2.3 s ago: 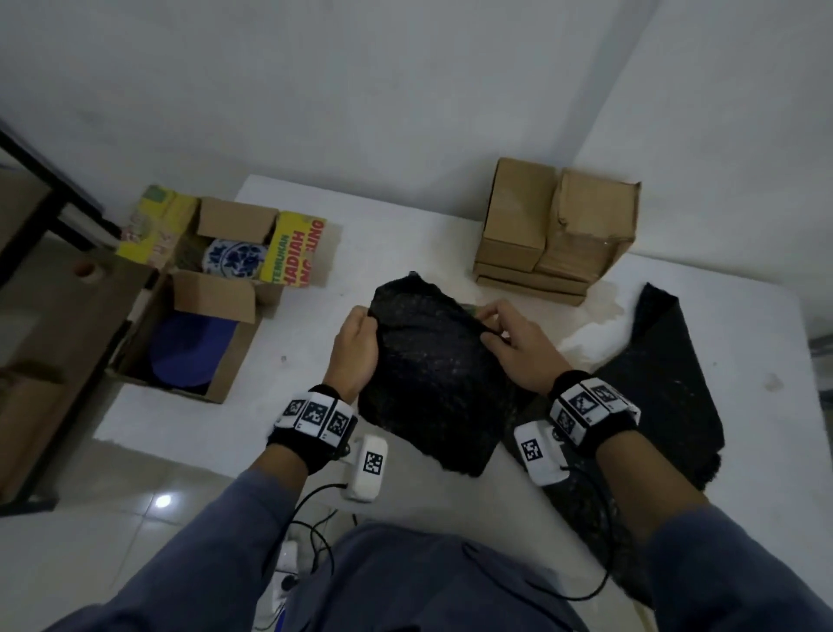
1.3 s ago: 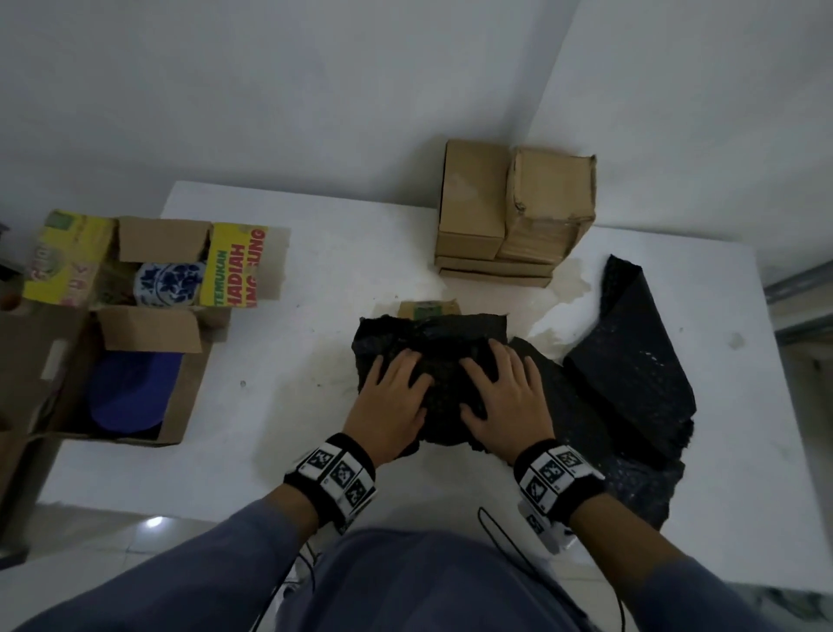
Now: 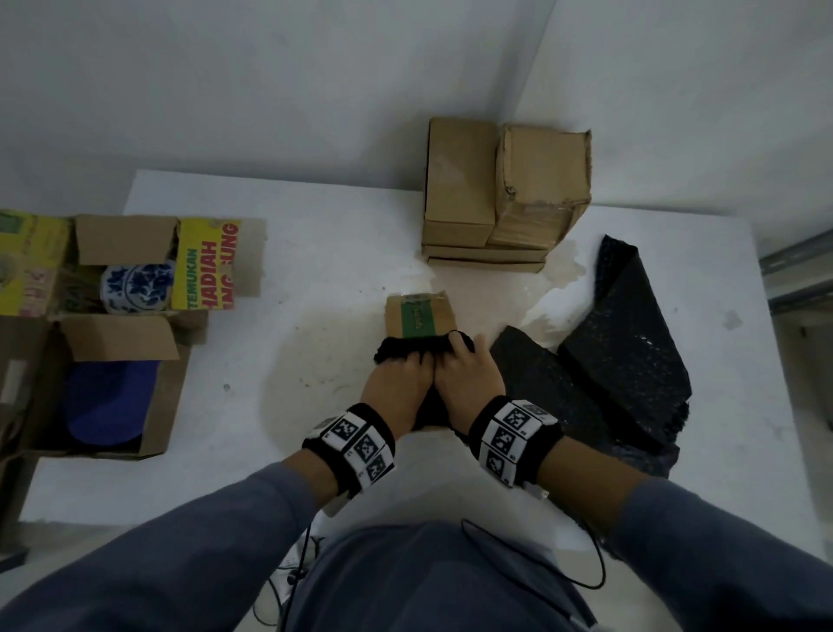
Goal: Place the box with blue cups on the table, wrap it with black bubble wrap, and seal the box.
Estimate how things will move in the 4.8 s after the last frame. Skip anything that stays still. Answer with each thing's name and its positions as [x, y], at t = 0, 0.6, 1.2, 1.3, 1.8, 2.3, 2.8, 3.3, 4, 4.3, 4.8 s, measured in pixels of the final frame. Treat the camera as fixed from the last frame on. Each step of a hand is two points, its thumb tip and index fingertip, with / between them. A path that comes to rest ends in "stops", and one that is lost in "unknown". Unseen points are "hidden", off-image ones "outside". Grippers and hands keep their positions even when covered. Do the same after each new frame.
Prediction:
small brown cardboard box: [422, 358] [423, 365] [432, 372] [434, 374] [420, 377] [406, 380] [413, 385] stops
black bubble wrap sheet: [427, 375] [418, 399] [430, 386] [430, 385] [419, 389] [431, 385] [425, 385] stops
left hand: [411, 388]/[424, 364] [401, 393]/[429, 374] [415, 395]/[421, 377] [409, 405]/[417, 387] [410, 422]/[397, 390] [421, 401]/[423, 364] [403, 400]/[407, 374] [404, 405]/[415, 356] [405, 404]/[418, 358] [404, 409]/[422, 361] [401, 406]/[421, 365]
right hand: [441, 388]/[443, 365] [432, 393]/[445, 388] [441, 403]/[459, 391] [448, 394]/[464, 393] [419, 379]/[438, 346] [447, 364]/[442, 355] [445, 377]/[446, 365] [453, 372]/[459, 370] [452, 375]/[456, 359] [450, 394]/[450, 365] [441, 377]/[452, 363]

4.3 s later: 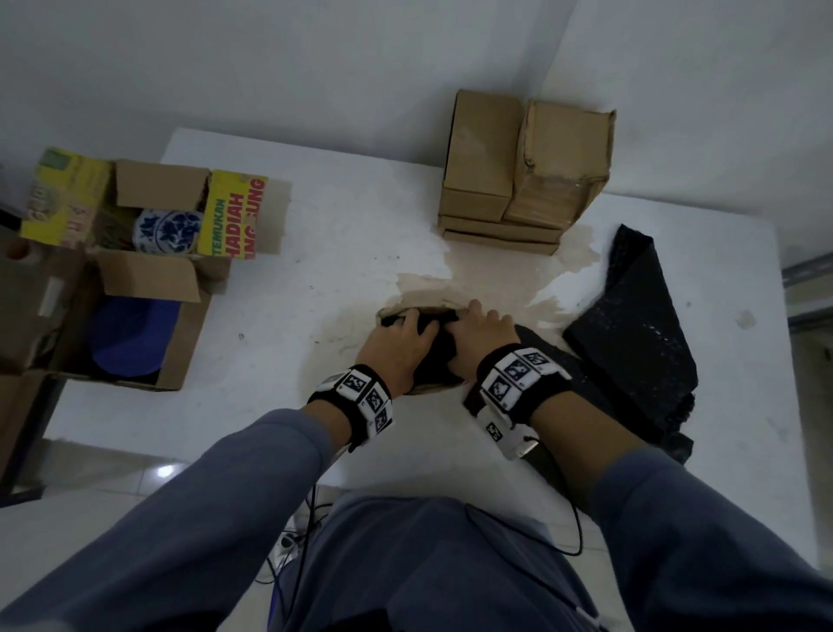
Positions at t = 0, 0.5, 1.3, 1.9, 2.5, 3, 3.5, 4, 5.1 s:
small brown cardboard box: [422, 349] [420, 350] [423, 349] [423, 349] [414, 369] [412, 366] [407, 366] [406, 365] [394, 357]
black bubble wrap sheet: [433, 349] [428, 349] [430, 348] [430, 347] [414, 338] [414, 345] [411, 348] [409, 347] [404, 353]
left hand: [407, 368]/[428, 325] [405, 365]/[427, 329] [407, 364]/[433, 319] [405, 361]/[423, 353] [400, 372]/[411, 329] [392, 368]/[400, 324] [397, 368]/[407, 310] [389, 365]/[406, 308] [395, 373]/[396, 338]
right hand: [453, 359]/[456, 332] [446, 342]/[457, 331] [452, 340]/[459, 335] [447, 360]/[453, 338] [447, 354]/[446, 332] [427, 367]/[435, 317] [433, 359]/[430, 315] [423, 354]/[425, 322] [411, 374]/[415, 326]

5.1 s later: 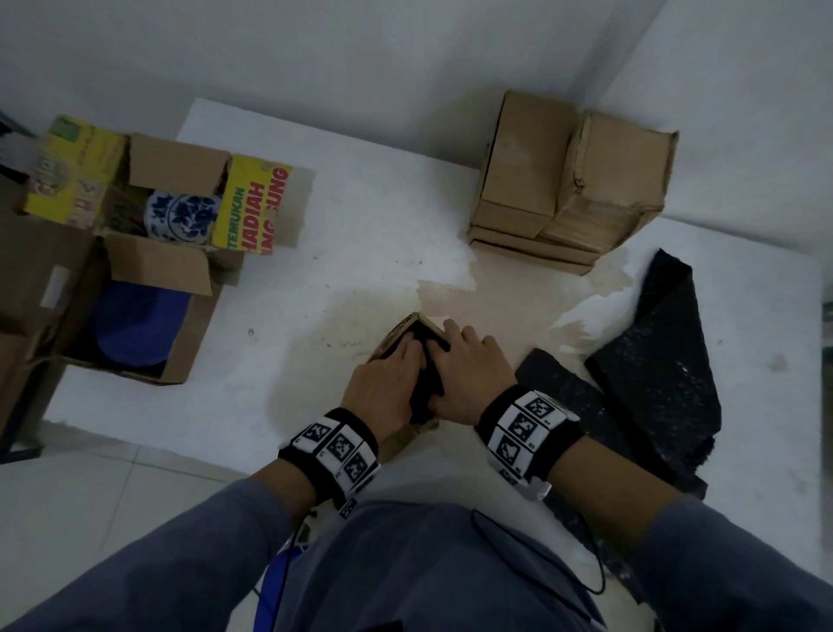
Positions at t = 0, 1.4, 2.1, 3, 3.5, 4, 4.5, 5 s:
small brown cardboard box: [410, 375] [403, 368] [402, 370] [403, 369] [401, 356] [386, 333] [396, 350] [400, 349]
black bubble wrap sheet: [422, 371] [417, 362] [414, 360] [414, 367] [409, 359] [405, 353] [405, 357] [399, 355]
left hand: [410, 392]/[414, 355] [424, 389]/[419, 326] [428, 391]/[427, 335] [388, 412]/[406, 407] [359, 337]/[328, 329] [391, 365]/[393, 335] [401, 376]/[393, 343] [401, 372]/[398, 336]
right hand: [427, 395]/[434, 344] [421, 390]/[431, 337] [426, 383]/[441, 350] [448, 380]/[460, 354] [431, 394]/[435, 340] [419, 376]/[419, 323] [417, 369]/[418, 313] [392, 371]/[399, 343]

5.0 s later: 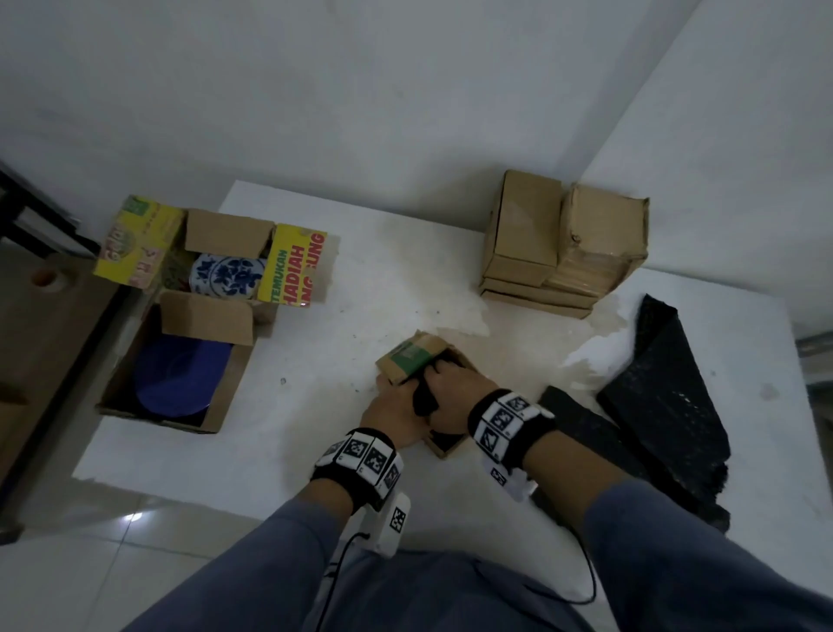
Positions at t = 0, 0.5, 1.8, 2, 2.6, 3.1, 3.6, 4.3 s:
small brown cardboard box: [429, 388] [427, 385] [477, 416] [476, 416] [476, 416] [471, 415] [474, 414] [454, 383]
left hand: [432, 410]/[424, 378] [412, 413]/[419, 392] [458, 461]/[493, 379] [464, 463]/[491, 380] [467, 463]/[488, 378] [464, 462]/[484, 376] [464, 463]/[481, 377] [406, 396]/[454, 363]
right hand: [425, 408]/[428, 383] [439, 403]/[432, 384] [511, 435]/[521, 419] [507, 431]/[519, 419] [500, 426]/[518, 415] [495, 427]/[497, 432] [499, 425]/[494, 414] [452, 404]/[486, 383]

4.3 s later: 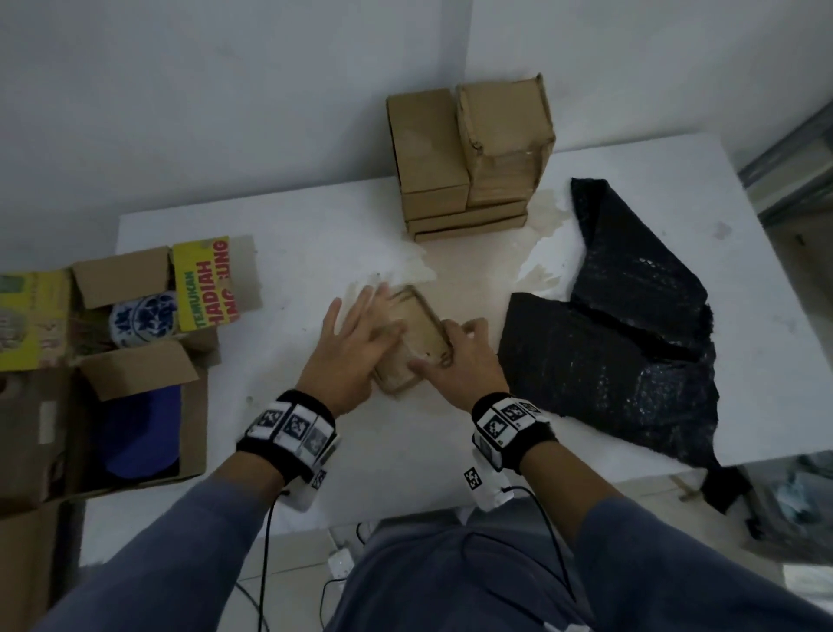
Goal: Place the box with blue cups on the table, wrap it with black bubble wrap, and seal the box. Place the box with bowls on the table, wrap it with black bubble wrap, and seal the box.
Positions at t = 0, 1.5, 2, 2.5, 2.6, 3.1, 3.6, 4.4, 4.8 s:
small brown cardboard box: [407, 339] hidden [357, 170] stops
long black bubble wrap sheet: [612, 375] [612, 375] [612, 375] [612, 375] [612, 375] [612, 375] [611, 374] [611, 369] [574, 357]
folded black bubble wrap sheet: [631, 270] [631, 270] [631, 270] [631, 270] [631, 270] [631, 270] [631, 270] [625, 226] [641, 230]
yellow cardboard box with patterned bowls: [128, 313] [128, 313] hidden hidden hidden hidden hidden [388, 371] [388, 371]

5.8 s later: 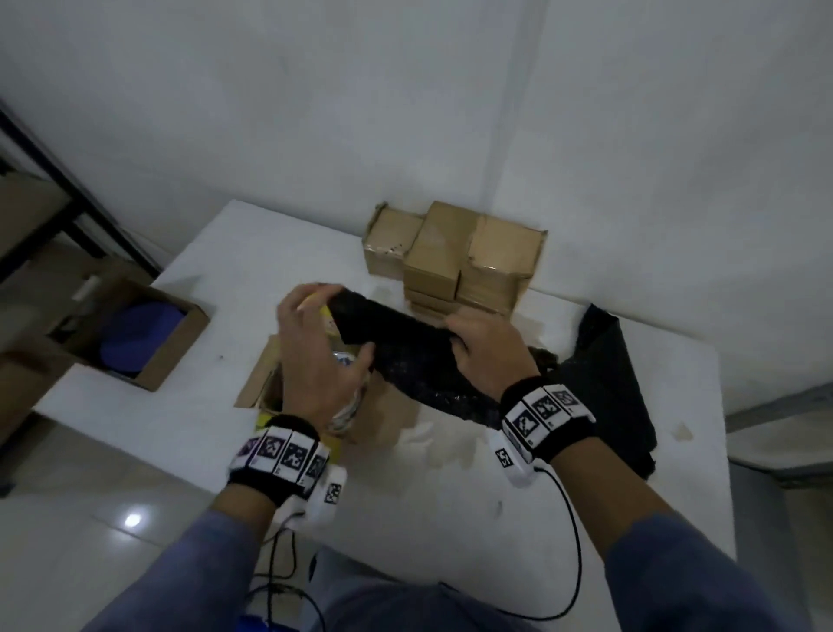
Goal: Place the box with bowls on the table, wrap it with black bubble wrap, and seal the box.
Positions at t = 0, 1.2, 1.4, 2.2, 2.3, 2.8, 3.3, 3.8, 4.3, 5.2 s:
long black bubble wrap sheet: [423, 358] [310, 394] [309, 385] [327, 380] [330, 380] [327, 385] [329, 386] [334, 390] [327, 384] [333, 388]
left hand: [373, 348]/[338, 291] [308, 341]/[309, 332] [303, 350]/[311, 323] [297, 387]/[318, 360] [301, 387]/[322, 365] [308, 375]/[329, 360] [308, 393]/[343, 365] [315, 390]/[342, 364] [308, 394]/[342, 364] [321, 388]/[347, 362]
right hand: [459, 342]/[450, 341] [343, 360]/[347, 343] [353, 354]/[356, 338] [340, 391]/[355, 380] [341, 392]/[356, 372] [339, 391]/[347, 369] [338, 402]/[345, 369] [345, 401]/[356, 379] [332, 399]/[346, 372] [340, 397]/[354, 373]

